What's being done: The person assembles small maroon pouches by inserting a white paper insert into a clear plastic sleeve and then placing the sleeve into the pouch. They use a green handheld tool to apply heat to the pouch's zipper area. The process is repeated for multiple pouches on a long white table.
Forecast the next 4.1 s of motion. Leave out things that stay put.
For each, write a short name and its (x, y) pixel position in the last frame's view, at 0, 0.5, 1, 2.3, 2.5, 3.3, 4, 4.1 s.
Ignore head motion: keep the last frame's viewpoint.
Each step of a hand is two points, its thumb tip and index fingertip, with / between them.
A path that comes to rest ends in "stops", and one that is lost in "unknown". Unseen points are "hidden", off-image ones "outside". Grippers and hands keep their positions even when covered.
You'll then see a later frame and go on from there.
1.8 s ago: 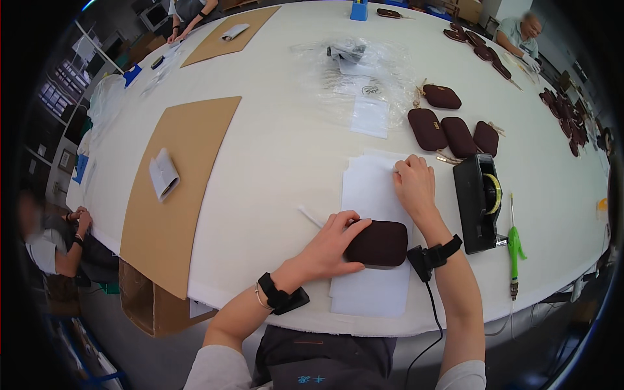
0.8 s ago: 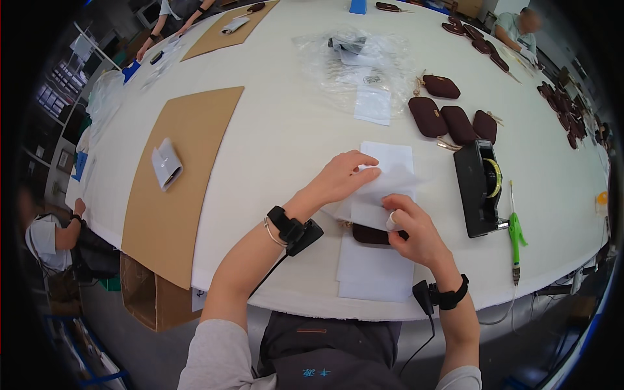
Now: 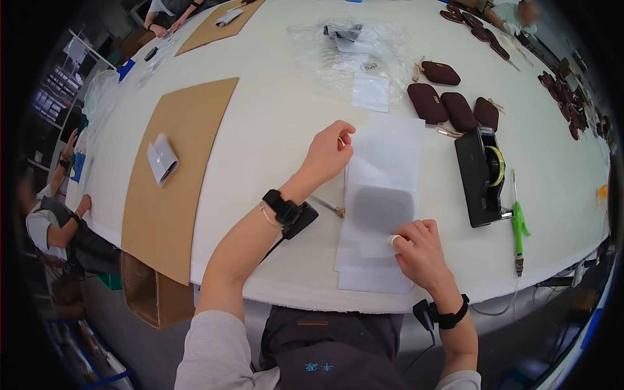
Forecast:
left hand: (345, 149)/(353, 137) (353, 214)/(359, 198) (317, 228)/(327, 212) (361, 233)/(358, 231) (367, 231)/(363, 229) (367, 229)/(361, 229) (356, 225)/(356, 221) (357, 223)/(356, 220)
right hand: (400, 249)/(395, 245) (388, 254)/(383, 245) (385, 233)/(376, 221) (387, 244)/(388, 232) (393, 241)/(394, 238) (401, 250)/(400, 242) (405, 248)/(411, 240) (405, 247)/(412, 240)

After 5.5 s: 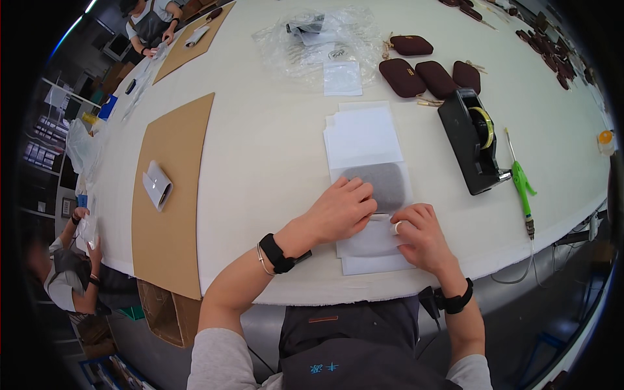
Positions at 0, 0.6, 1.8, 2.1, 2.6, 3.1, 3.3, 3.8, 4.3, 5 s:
large white tissue sheet: (378, 205) (373, 192) (377, 185) (380, 183) (379, 183) (377, 191) (376, 195) stops
left hand: (366, 215)/(362, 214) (361, 225)/(367, 184) (373, 246)/(377, 204) (375, 245)/(376, 202) (376, 246)/(374, 202) (376, 247)/(378, 204) (376, 245)/(376, 203) (380, 256)/(384, 215) stops
right hand: (403, 237)/(400, 232) (390, 197)/(399, 193) (408, 192)/(411, 180) (403, 178)/(402, 158) (393, 181)/(397, 174) (395, 188)/(397, 181) (395, 189)/(401, 186) (411, 185)/(413, 178) (499, 169)/(499, 161) (497, 184)/(508, 179)

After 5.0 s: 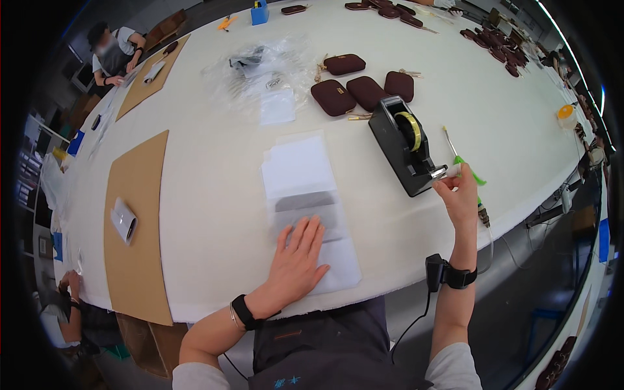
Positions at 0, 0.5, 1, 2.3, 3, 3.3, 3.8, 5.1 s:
maroon zip pouch: (306, 213) (308, 213) (306, 214) (122, 259) hidden hidden hidden hidden
large white tissue sheet: (306, 213) (300, 215) (292, 217) (120, 260) stops
maroon zip pouch: (332, 97) (332, 97) (332, 97) (332, 97) (342, 104) (344, 102) (394, 241) (405, 307)
green air blow gun: (470, 174) (470, 174) (470, 174) (470, 174) (470, 174) (470, 174) (463, 174) (437, 359)
left hand: (325, 268)/(320, 229) (330, 267)/(324, 230) (331, 267)/(325, 232) (126, 246)/(134, 245) (320, 116)/(340, 90) (326, 121)/(330, 93) (368, 207)/(409, 235) (405, 285)/(408, 310)
right hand: (437, 182)/(448, 175) (325, 207)/(336, 193) (316, 210)/(317, 194) (368, 221)/(375, 219) (367, 235)/(368, 231) (365, 235)/(365, 231) (469, 203)/(472, 182) (429, 372)/(436, 368)

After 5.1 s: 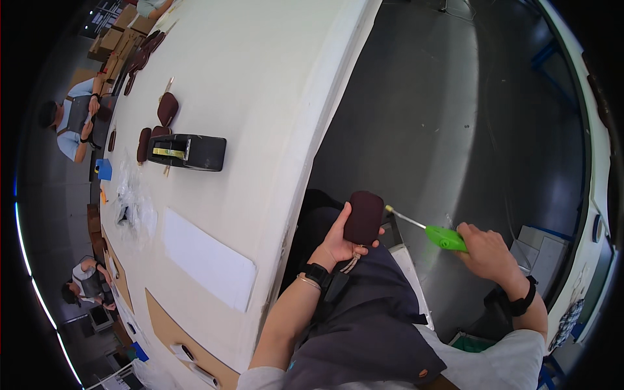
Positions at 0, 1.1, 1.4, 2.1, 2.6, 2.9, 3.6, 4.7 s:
maroon zip pouch: (364, 218) (364, 213) (364, 214) (342, 230) (197, 303) (205, 309) (231, 299) (225, 299)
green air blow gun: (446, 238) (436, 239) (420, 258) (450, 200) (249, 73) (236, 100) stops
stack of small white tissue squares: (152, 213) (152, 213) (152, 213) (152, 213) (152, 213) (152, 213) (155, 213) (150, 197)
left hand: (345, 200)/(379, 213) (363, 231)/(349, 191) (361, 232)/(347, 193) (324, 224)/(363, 225) (220, 297)/(213, 282) (242, 310)/(234, 305) (246, 282)/(242, 277) (249, 280)/(241, 276)
right hand: (456, 254)/(464, 242) (452, 257)/(457, 244) (447, 254)/(449, 243) (455, 211)/(455, 196) (266, 77)/(255, 61) (193, 174)/(183, 173) (156, 203)/(153, 197) (167, 179)/(159, 178)

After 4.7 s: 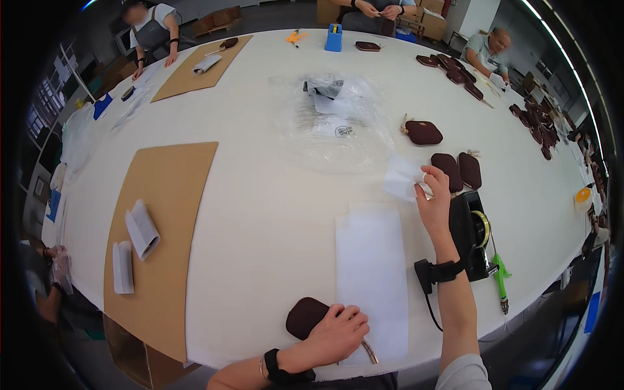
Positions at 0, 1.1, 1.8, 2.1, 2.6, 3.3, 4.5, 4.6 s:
maroon zip pouch: (310, 319) (324, 314) (321, 319) (325, 320) (329, 324) (333, 327) (341, 333) (341, 334)
small white tissue square: hidden (378, 272) (381, 276) (386, 276) (391, 280) (387, 286) (391, 278) (391, 278)
left hand: (358, 338)/(361, 331) (359, 283)/(357, 285) (350, 278)/(349, 285) (357, 276)/(355, 284) (363, 285)/(362, 291) (371, 296)/(370, 288) (380, 299)/(376, 298) (380, 298)/(375, 298)
right hand: (415, 192)/(419, 186) (392, 259)/(398, 256) (400, 269)/(409, 272) (403, 271)/(410, 273) (405, 279)/(409, 271) (388, 293)/(384, 281) (399, 285)/(398, 281) (399, 284)/(398, 281)

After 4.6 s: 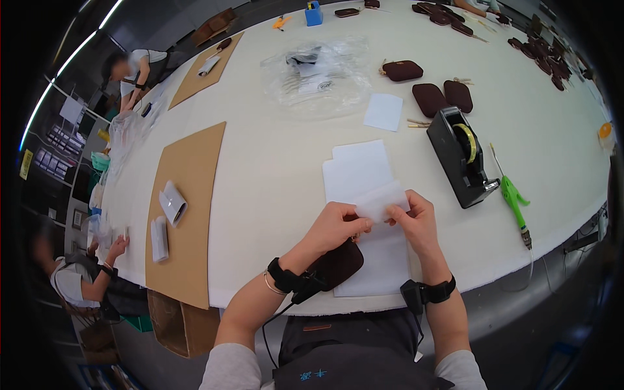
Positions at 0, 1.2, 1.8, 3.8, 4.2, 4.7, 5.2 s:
maroon zip pouch: (337, 263) (345, 265) (343, 264) (343, 271) (347, 271) (355, 283) (359, 297)
small white tissue square: (380, 203) (389, 206) (383, 204) (384, 225) (389, 213) (389, 221) (398, 237)
left hand: (371, 224)/(370, 226) (365, 225)/(366, 217) (365, 223)/(362, 206) (370, 222)/(368, 228) (370, 217)/(369, 221) (375, 229)/(387, 230) (379, 248)/(385, 249)
right hand: (388, 207)/(388, 205) (387, 210)/(385, 209) (385, 213)/(384, 211) (415, 199)/(409, 191) (380, 221)/(376, 215) (387, 224)/(379, 221) (389, 225)/(385, 226)

